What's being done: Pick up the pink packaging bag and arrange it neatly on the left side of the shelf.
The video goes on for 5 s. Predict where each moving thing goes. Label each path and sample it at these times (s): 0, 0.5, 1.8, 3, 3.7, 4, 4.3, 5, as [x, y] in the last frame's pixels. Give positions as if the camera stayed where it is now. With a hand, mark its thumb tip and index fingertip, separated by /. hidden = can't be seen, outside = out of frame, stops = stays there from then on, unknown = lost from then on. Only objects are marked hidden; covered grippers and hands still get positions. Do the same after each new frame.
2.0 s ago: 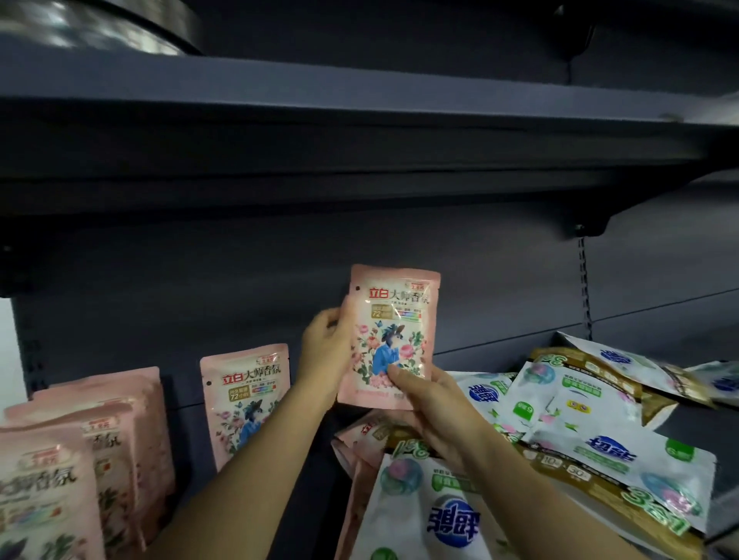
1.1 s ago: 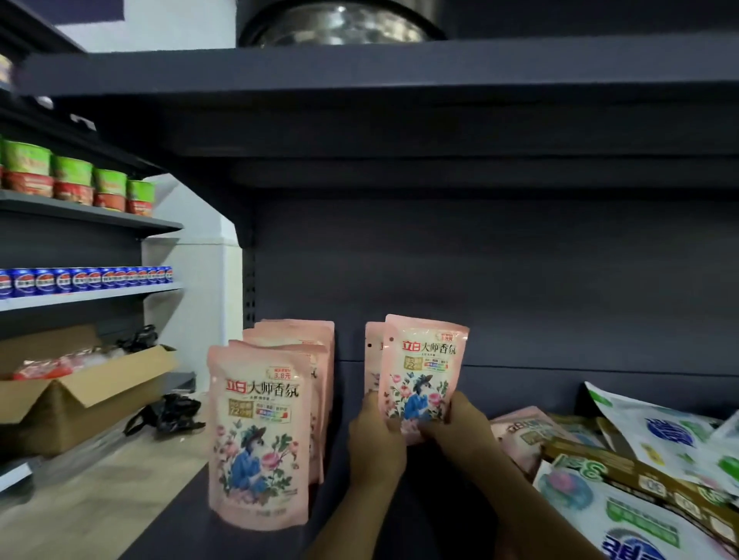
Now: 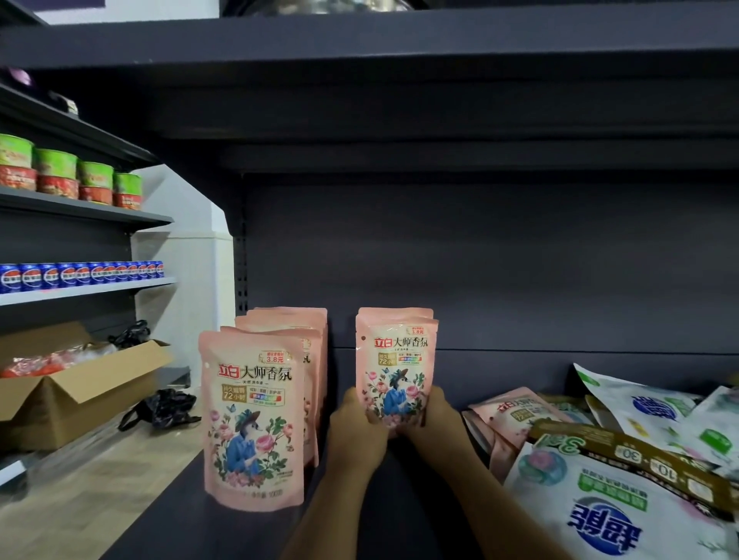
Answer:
pink floral detergent pouch: [517, 416] [517, 416] [565, 357] [401, 368] [399, 383] stops
left hand: [369, 409]/[367, 394] [395, 379]/[389, 357] [526, 328]/[522, 321] [390, 380]/[373, 376] [386, 407]/[361, 395] [393, 410]/[367, 399] [393, 413]/[368, 397] [378, 411]/[347, 378]
right hand: [397, 419]/[412, 401] [446, 401]/[461, 366] [575, 393]/[594, 368] [411, 402]/[428, 391] [400, 427]/[423, 405] [402, 430]/[424, 411] [405, 423]/[425, 411] [425, 424]/[444, 402]

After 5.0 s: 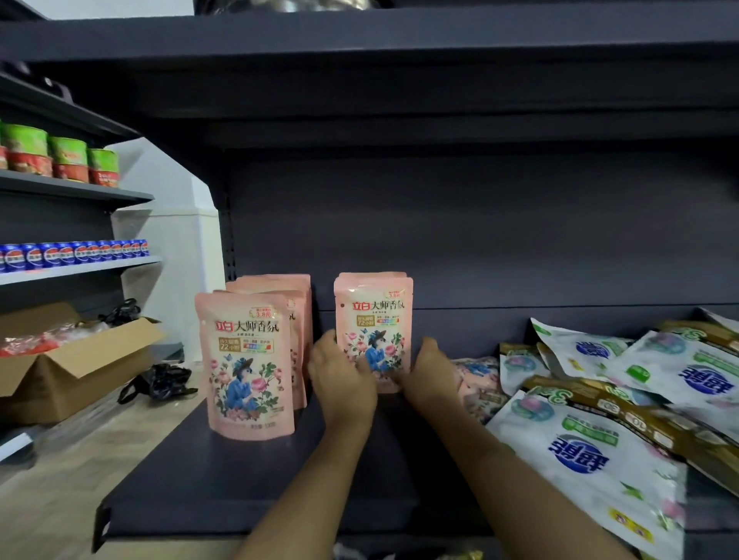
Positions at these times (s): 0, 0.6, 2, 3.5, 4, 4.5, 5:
pink floral detergent pouch: [483, 405] [485, 436] [382, 331] [376, 340] stops
pink floral detergent pouch: [477, 373] [477, 373] [477, 373] [477, 373] [481, 370] [490, 334] [495, 303]
left hand: [357, 358]/[330, 332] [473, 400]/[448, 394] [373, 365]/[361, 321] [402, 343]/[405, 314] [479, 380]/[459, 362] [488, 350]/[497, 319] [473, 339]/[466, 323]
right hand: [399, 368]/[416, 351] [515, 374]/[513, 370] [380, 369]/[413, 356] [465, 382]/[475, 353] [522, 399]/[522, 371] [514, 367]/[509, 398] [473, 315]/[441, 319]

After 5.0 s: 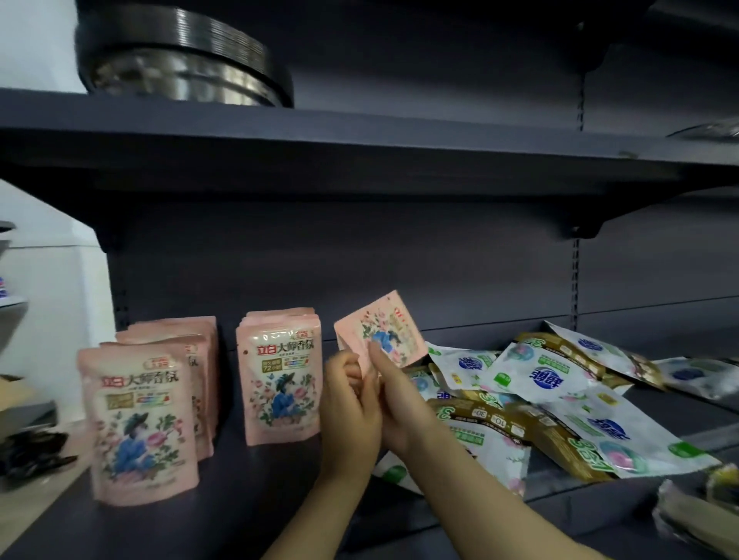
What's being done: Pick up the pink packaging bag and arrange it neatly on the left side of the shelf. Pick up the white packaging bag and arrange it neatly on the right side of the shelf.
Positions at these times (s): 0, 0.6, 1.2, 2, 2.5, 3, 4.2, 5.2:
pink floral detergent pouch: [382, 336] [350, 383] [289, 397] stops
white and gold detergent pouch: [423, 386] [423, 386] [423, 386] [423, 386] [423, 386] [423, 386] [423, 386] [435, 346]
left hand: [367, 368]/[360, 356] [328, 394]/[326, 378] [270, 437]/[257, 426] [259, 443]/[250, 429] [261, 441]/[250, 428] [276, 437]/[238, 422] [390, 346]/[379, 341] [401, 329]/[394, 329]
right hand: [368, 347]/[342, 352] [352, 417]/[368, 396] [314, 436]/[322, 420] [307, 433]/[310, 403] [311, 437]/[314, 403] [297, 437]/[314, 417] [443, 326]/[432, 331] [447, 354]/[439, 347]

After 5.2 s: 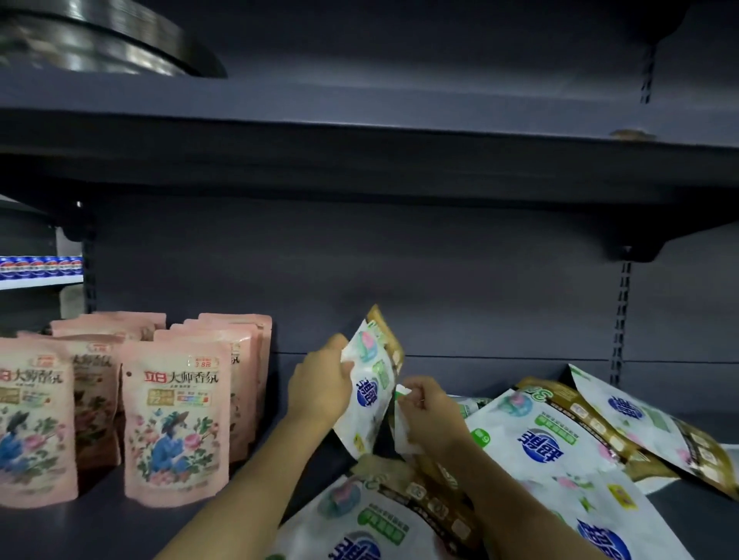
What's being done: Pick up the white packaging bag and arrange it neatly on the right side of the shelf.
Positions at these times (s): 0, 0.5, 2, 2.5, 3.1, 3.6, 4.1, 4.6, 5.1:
white and gold detergent pouch: [368, 383] [373, 372] [350, 366] [345, 366] [309, 380] stops
white and gold detergent pouch: [369, 525] [369, 525] [369, 525] [369, 525] [369, 525] [354, 489] [426, 373] [401, 365] [362, 366]
left hand: [348, 354]/[341, 353] [373, 342]/[393, 332] [333, 405]/[313, 394] [338, 405]/[316, 393] [378, 443]/[338, 451] [391, 426]/[406, 401] [379, 376]/[299, 316] [384, 412]/[365, 377] [337, 412]/[311, 372]
right hand: [408, 392]/[404, 381] [397, 372]/[395, 354] [373, 398]/[384, 378] [378, 381]/[381, 369] [407, 381]/[404, 367] [371, 443]/[387, 344] [443, 411]/[454, 398] [414, 409]/[432, 400] [365, 431]/[415, 392]

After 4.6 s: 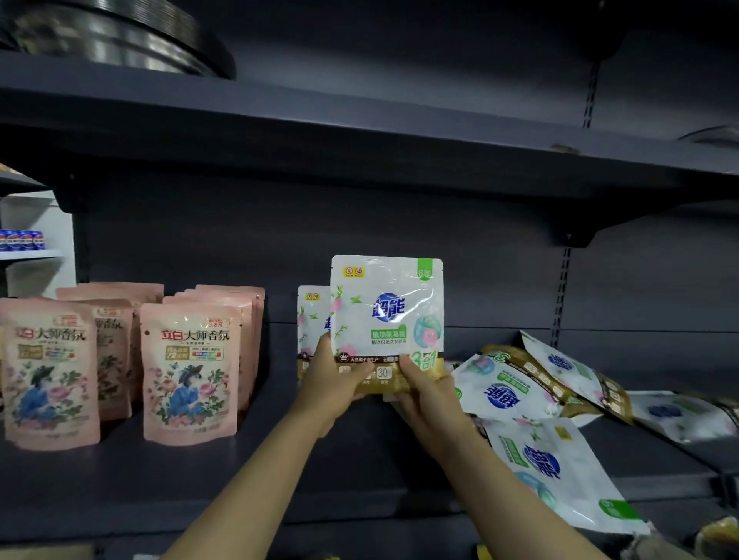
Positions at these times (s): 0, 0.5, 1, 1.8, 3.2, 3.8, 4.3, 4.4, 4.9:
white and gold detergent pouch: [387, 323] [352, 327] [334, 333] [339, 337] [345, 332] stops
white and gold detergent pouch: [415, 374] [415, 374] [415, 374] [415, 374] [424, 377] [459, 336] [467, 310] [466, 313] [447, 302]
left hand: [371, 363]/[354, 336] [329, 367]/[305, 335] [311, 374]/[289, 339] [314, 380]/[297, 342] [404, 384]/[396, 387] [444, 323]/[444, 327] [435, 244]/[436, 250] [429, 245]/[430, 248] [440, 324]/[415, 303]
right hand: [395, 362]/[408, 357] [352, 383]/[393, 353] [336, 381]/[378, 348] [346, 391]/[367, 364] [479, 384]/[473, 387] [489, 387]/[480, 389] [466, 341]/[525, 311] [466, 350]/[484, 325] [452, 338]/[447, 323]

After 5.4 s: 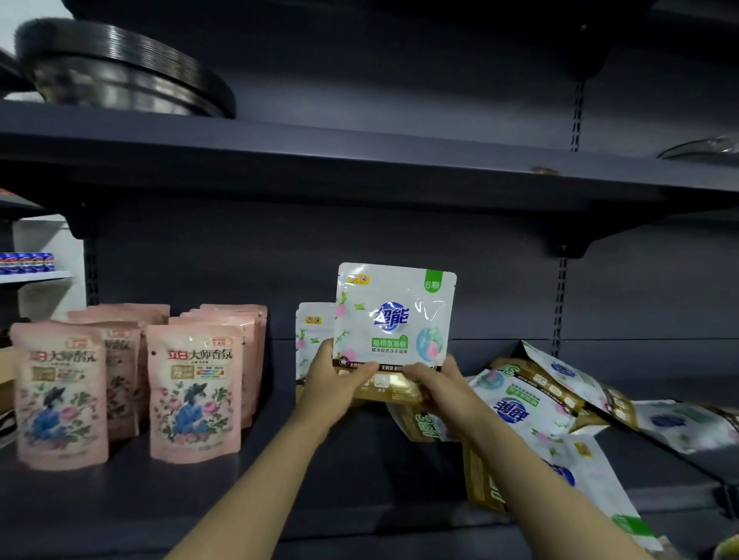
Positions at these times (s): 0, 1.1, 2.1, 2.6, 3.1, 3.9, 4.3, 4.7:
white and gold detergent pouch: [391, 330] [343, 368] stops
white and gold detergent pouch: [425, 423] [425, 423] [425, 423] [425, 423] [438, 413] [459, 349] [392, 309] [374, 302]
left hand: [376, 365]/[358, 342] [325, 405]/[298, 377] [320, 411]/[283, 375] [343, 373]/[338, 361] [416, 408]/[401, 420] [431, 337]/[421, 339] [347, 314]/[347, 330] [316, 325]/[318, 338]
right hand: [401, 365]/[411, 350] [351, 402]/[376, 379] [349, 410]/[395, 374] [406, 374]/[417, 353] [459, 396]/[452, 388] [468, 385]/[466, 397] [432, 377]/[430, 402] [387, 349]/[373, 360]

